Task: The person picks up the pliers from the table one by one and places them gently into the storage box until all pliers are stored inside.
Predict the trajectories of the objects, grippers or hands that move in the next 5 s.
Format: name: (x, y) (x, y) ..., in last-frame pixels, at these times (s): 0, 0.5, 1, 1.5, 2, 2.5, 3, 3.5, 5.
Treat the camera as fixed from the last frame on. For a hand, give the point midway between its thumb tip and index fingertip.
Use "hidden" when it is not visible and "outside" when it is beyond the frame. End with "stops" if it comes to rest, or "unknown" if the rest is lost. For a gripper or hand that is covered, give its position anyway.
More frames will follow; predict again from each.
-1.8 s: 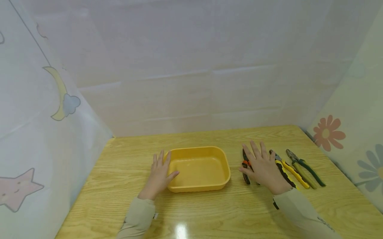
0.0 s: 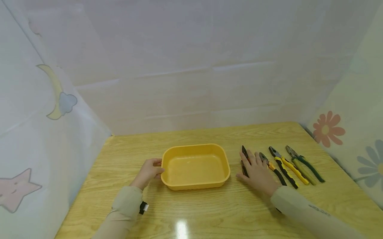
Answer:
red and black needle-nose pliers: (245, 160) (245, 160) (245, 160) (247, 160) (247, 161) (248, 160) (250, 155) (248, 154) (223, 156)
right hand: (243, 164) (243, 166) (243, 166) (243, 167) (245, 166) (248, 166) (250, 161) (249, 160) (226, 163)

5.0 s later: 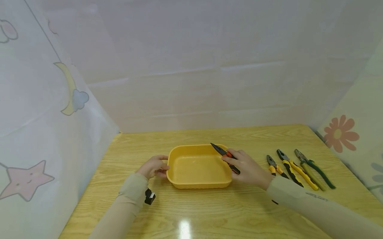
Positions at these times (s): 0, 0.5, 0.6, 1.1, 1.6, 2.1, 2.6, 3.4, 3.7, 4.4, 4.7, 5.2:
red and black needle-nose pliers: (228, 156) (220, 157) (218, 157) (208, 158) (204, 159) (200, 163) (198, 165) (197, 169) stops
right hand: (231, 164) (224, 166) (222, 166) (215, 166) (211, 167) (206, 171) (203, 172) (203, 177) (203, 178) (209, 168) (216, 168) (224, 166)

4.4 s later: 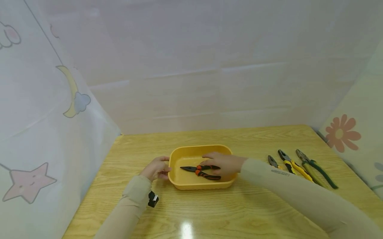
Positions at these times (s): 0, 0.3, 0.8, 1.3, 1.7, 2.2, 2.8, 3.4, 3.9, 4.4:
right hand: (210, 169) (217, 168) (226, 166) (233, 165) (240, 166) (249, 167) (258, 168) (267, 170) (271, 173) (272, 176)

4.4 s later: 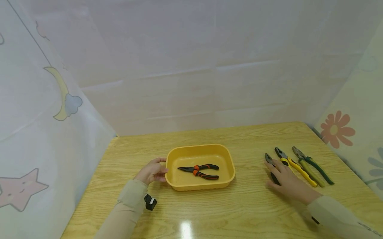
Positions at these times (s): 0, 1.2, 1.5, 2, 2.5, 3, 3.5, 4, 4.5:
orange and black combination pliers: (273, 168) (273, 168) (272, 167) (271, 165) (269, 159) (265, 157) (258, 156) (251, 155) (242, 156)
right hand: (270, 174) (274, 176) (276, 174) (274, 171) (273, 164) (271, 162) (262, 158) (256, 157) (250, 158)

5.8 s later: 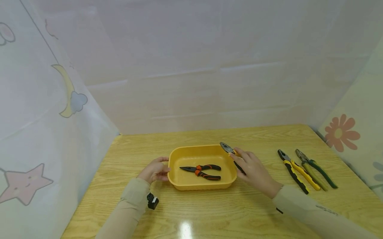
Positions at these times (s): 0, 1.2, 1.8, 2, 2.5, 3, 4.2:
orange and black combination pliers: (235, 154) (222, 158) (216, 159) (214, 159) (208, 159) (205, 160) (202, 162)
right hand: (238, 160) (225, 164) (219, 165) (218, 166) (213, 166) (209, 167) (205, 167)

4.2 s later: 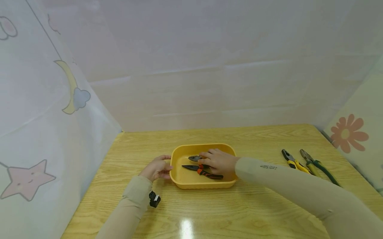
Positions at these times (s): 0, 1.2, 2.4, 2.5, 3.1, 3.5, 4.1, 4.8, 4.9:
right hand: (207, 166) (209, 166) (218, 164) (221, 165) (227, 164) (232, 163) (239, 161) (246, 161) (247, 161)

